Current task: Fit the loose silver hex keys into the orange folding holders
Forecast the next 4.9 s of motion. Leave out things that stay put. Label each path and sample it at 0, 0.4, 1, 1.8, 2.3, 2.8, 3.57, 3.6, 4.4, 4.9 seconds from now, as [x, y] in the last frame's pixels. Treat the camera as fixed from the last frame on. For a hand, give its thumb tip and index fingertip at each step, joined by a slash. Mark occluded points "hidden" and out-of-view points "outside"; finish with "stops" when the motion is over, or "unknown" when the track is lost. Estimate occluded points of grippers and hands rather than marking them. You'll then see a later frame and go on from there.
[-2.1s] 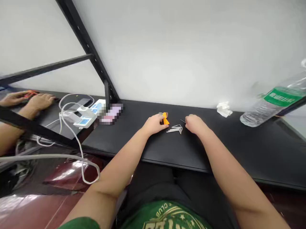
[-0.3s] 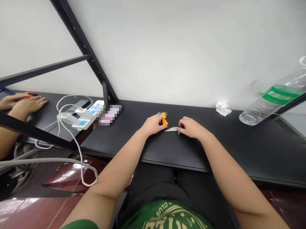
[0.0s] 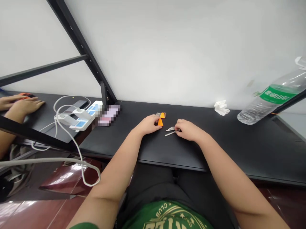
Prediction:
large silver hex key: [171, 134] [172, 133] [172, 123] [166, 126] [166, 125] [168, 126] [169, 128] [169, 128] [169, 127] [169, 126]
silver hex key: hidden hidden hidden [172, 129] [172, 128] [172, 122] [173, 123] [173, 123] [171, 123] [170, 123]
left hand: [161, 127]/[163, 122] [160, 127]/[161, 121] [165, 127]/[165, 120] [163, 126]/[166, 117] [162, 125]/[165, 117] [164, 126]/[167, 117] [167, 130]/[169, 122] [167, 130]/[169, 122] [166, 127]/[168, 118] [168, 126]/[169, 116]
right hand: [177, 132]/[177, 133] [180, 132]/[179, 133] [179, 122]/[177, 125] [178, 130]/[176, 131] [178, 128]/[178, 130] [177, 122]/[177, 124] [176, 122]/[176, 124] [176, 122]/[176, 124] [173, 123]/[174, 124] [171, 123]/[173, 127]

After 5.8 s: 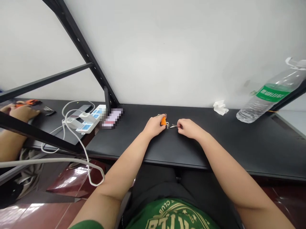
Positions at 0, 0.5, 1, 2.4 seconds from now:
orange hex key holder: [163, 122] [166, 123] [168, 126] [167, 130]
large silver hex key: [167, 125] [169, 128] [171, 130] hidden
left hand: [164, 125]/[166, 117] [166, 127]/[169, 119] [169, 129]/[172, 123] [166, 130]/[166, 120]
right hand: [180, 129]/[180, 130] [178, 124]/[175, 126] [176, 125]/[173, 128] [171, 131]/[173, 134]

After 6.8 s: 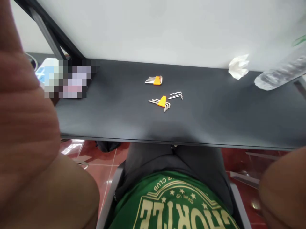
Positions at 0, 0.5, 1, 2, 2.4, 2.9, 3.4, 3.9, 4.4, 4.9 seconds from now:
orange hex key holder: [162, 101] [162, 101] [162, 101] [159, 102] [159, 99] [162, 96] [166, 96] [166, 91] [166, 94] [158, 90]
medium silver hex key: [175, 97] [175, 97] [175, 97] [168, 98] [169, 98] [169, 95] [171, 94] [172, 92] [170, 93] hidden

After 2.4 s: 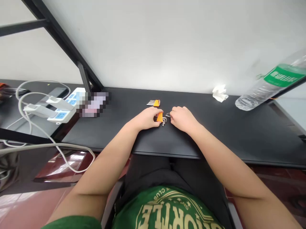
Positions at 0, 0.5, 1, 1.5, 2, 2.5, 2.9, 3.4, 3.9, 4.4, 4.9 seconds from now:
orange hex key holder: [160, 117] [162, 114] [166, 114] [165, 110] [166, 113] [159, 110] [158, 112] [161, 114] [162, 115] stops
left hand: [159, 122]/[164, 116] [161, 120]/[166, 109] [168, 121]/[169, 108] [168, 118]/[169, 104] [169, 121]/[171, 109] [160, 118]/[164, 106] [158, 121]/[164, 111] [163, 122]/[168, 114] [164, 123]/[168, 114] [165, 123]/[167, 115] [166, 123]/[169, 115]
right hand: [173, 117]/[173, 119] [174, 118]/[171, 118] [173, 113]/[170, 115] [168, 113]/[167, 114] [166, 114]/[168, 114] [176, 117]/[174, 118] [174, 121]/[174, 122] [172, 114]/[169, 117] [173, 114]/[168, 118] [174, 114]/[168, 116] [174, 115]/[169, 114]

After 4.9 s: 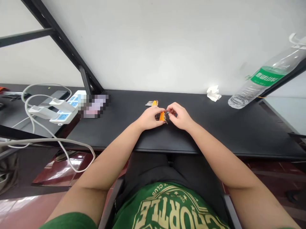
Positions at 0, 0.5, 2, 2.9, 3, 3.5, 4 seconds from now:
left hand: [164, 122]/[166, 114] [162, 120]/[165, 111] [167, 127]/[170, 117] [160, 117]/[165, 103] [159, 117]/[164, 102] [162, 119]/[165, 104] [162, 120]/[166, 104]
right hand: [171, 114]/[167, 113] [174, 114]/[173, 117] [170, 114]/[169, 112] [171, 112]/[171, 111] [173, 113]/[170, 112] [176, 121]/[176, 121] [173, 114]/[169, 116]

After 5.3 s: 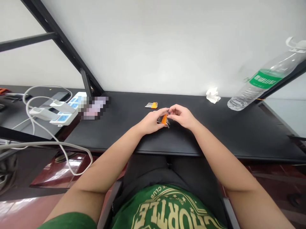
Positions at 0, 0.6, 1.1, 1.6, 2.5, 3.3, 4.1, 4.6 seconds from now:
orange hex key holder: [164, 120] [164, 120] [163, 119] [168, 115] [177, 103] stops
orange holder with hex key set: [154, 105] [154, 105] [154, 105] [153, 106] [157, 109] [159, 113] stops
long silver hex key: hidden hidden hidden hidden [161, 111] [169, 114] [168, 118] [168, 118]
left hand: [166, 125]/[171, 110] [166, 124]/[174, 112] [166, 123]/[171, 107] [152, 110]/[154, 102] [161, 114]/[159, 107] [162, 117]/[160, 111] stops
right hand: [167, 116]/[170, 114] [169, 116]/[171, 114] [166, 119]/[166, 111] [170, 116]/[165, 114] [162, 111]/[162, 109] [175, 109]/[175, 111] [175, 113]/[174, 116] [163, 112]/[162, 111]

